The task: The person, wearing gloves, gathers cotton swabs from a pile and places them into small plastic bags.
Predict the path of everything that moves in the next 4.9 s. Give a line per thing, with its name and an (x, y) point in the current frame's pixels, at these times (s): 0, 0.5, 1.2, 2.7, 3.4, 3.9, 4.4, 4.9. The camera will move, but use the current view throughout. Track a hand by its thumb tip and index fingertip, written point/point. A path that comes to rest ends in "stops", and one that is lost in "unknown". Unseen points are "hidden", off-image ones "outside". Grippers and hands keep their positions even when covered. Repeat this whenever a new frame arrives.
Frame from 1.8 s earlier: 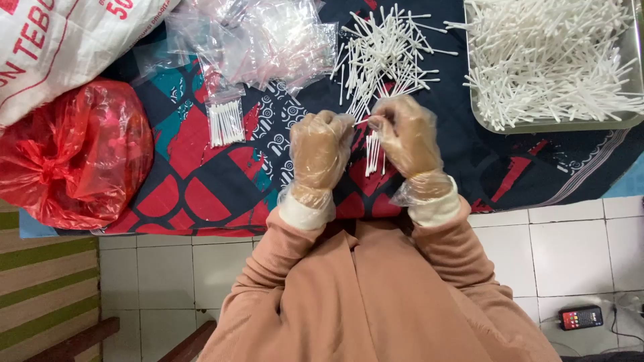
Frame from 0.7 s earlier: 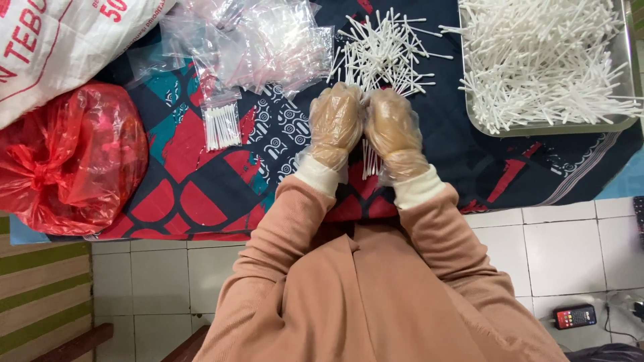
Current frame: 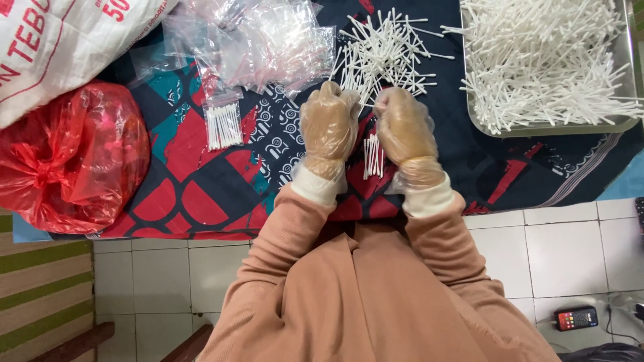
white cotton swab: (368, 105) (372, 145) hidden hidden hidden hidden hidden hidden
left hand: (355, 106)/(353, 109) (375, 153)/(363, 155) (369, 104)/(364, 100) (368, 128)/(365, 130) (366, 131)/(360, 129) (369, 112)/(372, 108) (389, 118)/(382, 107) (383, 110)/(369, 115)
right hand: (384, 117)/(381, 114) (375, 128)/(372, 133) (377, 111)/(385, 97) (389, 118)/(390, 123) (380, 121)/(378, 117) (380, 114)/(382, 108) (403, 106)/(402, 103) (400, 108)/(401, 104)

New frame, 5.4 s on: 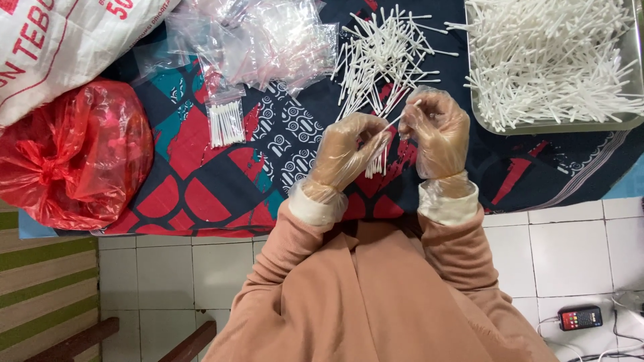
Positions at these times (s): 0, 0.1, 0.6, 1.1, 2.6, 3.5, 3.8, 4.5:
white cotton swab: (396, 120) (396, 121) (361, 129) (367, 153) hidden hidden hidden hidden
white cotton swab: hidden hidden hidden hidden (380, 105) (356, 153) (355, 159) hidden
left hand: (386, 136)/(389, 130) (388, 135)/(389, 127) (358, 126)/(357, 130) (367, 148)/(354, 151) (372, 114)/(365, 121) (357, 150)/(356, 149) (357, 154)/(349, 154) (370, 117)/(364, 120)
right hand: (408, 107)/(411, 104) (409, 109)/(416, 108) (396, 118)/(398, 111) (387, 116)/(400, 115) (392, 99)/(395, 86) (392, 121)/(394, 116) (384, 124)/(387, 114) (391, 119)/(390, 104)

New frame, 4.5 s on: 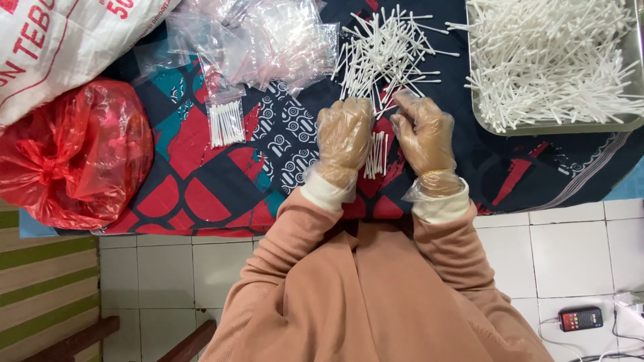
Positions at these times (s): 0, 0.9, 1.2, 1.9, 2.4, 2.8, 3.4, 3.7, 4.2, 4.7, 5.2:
white cotton swab: hidden hidden hidden hidden hidden hidden (349, 110) (375, 121) (356, 148) (356, 154) hidden
left hand: (371, 116)/(365, 118) (359, 148)/(350, 147) (355, 149)/(349, 149) (352, 101)/(350, 106) (352, 105)/(348, 107) (351, 106)/(346, 112) (344, 101)/(345, 109) (367, 136)/(370, 134) (358, 155)/(354, 157) (343, 115)/(334, 118) (339, 115)/(343, 122)
right hand: (393, 117)/(392, 102) (371, 159)/(370, 147) (366, 153)/(363, 146) (375, 117)/(378, 108) (375, 117)/(378, 111) (374, 116)/(378, 110) (378, 114)/(378, 108) (372, 121)/(373, 112) (361, 135)/(364, 130) (369, 119)/(365, 103) (365, 120)/(363, 105)

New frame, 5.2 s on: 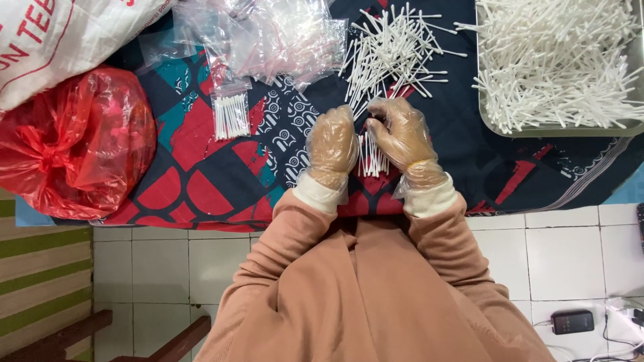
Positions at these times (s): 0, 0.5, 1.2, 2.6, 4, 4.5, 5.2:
small clear zip bag: hidden hidden hidden hidden hidden (292, 72) (321, 134)
white cotton swab: hidden (362, 121) (359, 150) hidden hidden hidden hidden
left hand: (343, 118)/(347, 125) (353, 133)/(355, 122) (358, 154)/(354, 150) (368, 138)/(363, 126) (297, 88)/(278, 79) (289, 94)/(277, 65) (311, 152)/(311, 148)
right hand: (369, 124)/(368, 109) (368, 119)/(369, 102) (367, 136)/(371, 130) (386, 123)/(391, 123) (325, 90)/(321, 70) (314, 69)/(310, 61) (347, 143)/(335, 135)

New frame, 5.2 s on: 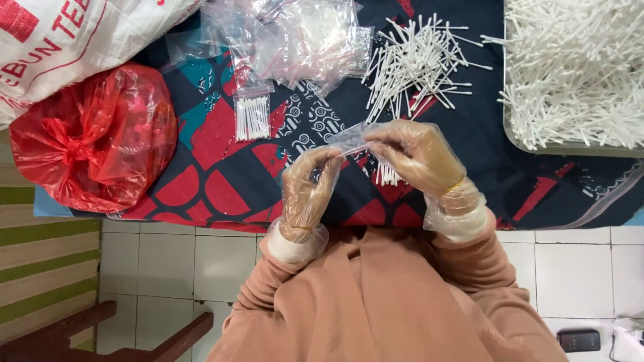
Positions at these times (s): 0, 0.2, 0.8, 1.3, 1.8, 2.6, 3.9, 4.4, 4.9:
small clear zip bag: (352, 140) (357, 146) (393, 182) (382, 202) (369, 204) (379, 178) (381, 169) (388, 172) (383, 167)
white cotton swab: hidden hidden hidden hidden hidden hidden (411, 158) (431, 174) hidden
left hand: (340, 157)/(341, 153) (341, 155)/(341, 152) (383, 170)/(382, 164) (386, 181)/(384, 178) (363, 169)/(368, 168) (390, 180)/(395, 147) (404, 182)/(390, 153) (416, 191)/(400, 150) (409, 181)/(390, 143)
right hand: (377, 150)/(366, 141) (389, 165)/(372, 154) (393, 198)/(402, 164) (385, 219)/(389, 212) (397, 204)/(397, 206) (377, 186)/(381, 185) (412, 158)/(417, 158) (439, 167)/(450, 161) (422, 155)/(419, 158)

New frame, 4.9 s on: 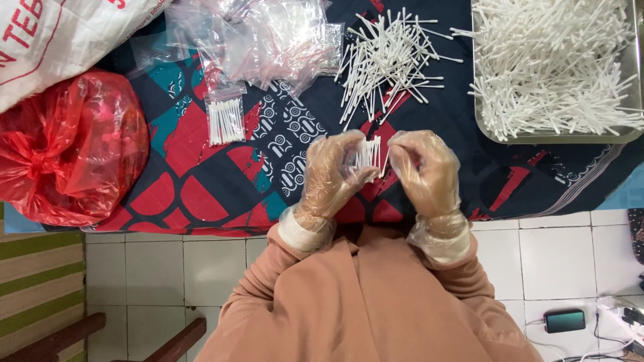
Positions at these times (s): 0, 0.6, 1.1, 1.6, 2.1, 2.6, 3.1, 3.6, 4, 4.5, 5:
small clear zip bag: (356, 161) (350, 157) (364, 162) (365, 163) (344, 157) (355, 160) (364, 164) (339, 154) (344, 158) (367, 169) (338, 155)
white cotton swab: (386, 159) (386, 159) (386, 159) (390, 154) (393, 152) (411, 151) (374, 156) hidden hidden hidden hidden
left hand: (383, 172)/(361, 136) (379, 165)/(358, 139) (394, 172)/(376, 145) (393, 173)/(375, 146) (372, 163)/(351, 138) (384, 171)/(366, 143) (389, 173)/(374, 147) (368, 161)/(346, 138) (374, 164)/(354, 140) (393, 176)/(380, 148) (367, 164)/(344, 136)
right hand: (391, 145)/(390, 148) (405, 158)/(408, 157) (420, 139)/(424, 141) (390, 149)/(390, 149) (390, 150)/(399, 148) (411, 139)/(415, 125) (377, 156)/(375, 151) (374, 159)/(382, 155) (389, 159)/(389, 154) (389, 159)/(394, 159) (380, 154)/(390, 146)

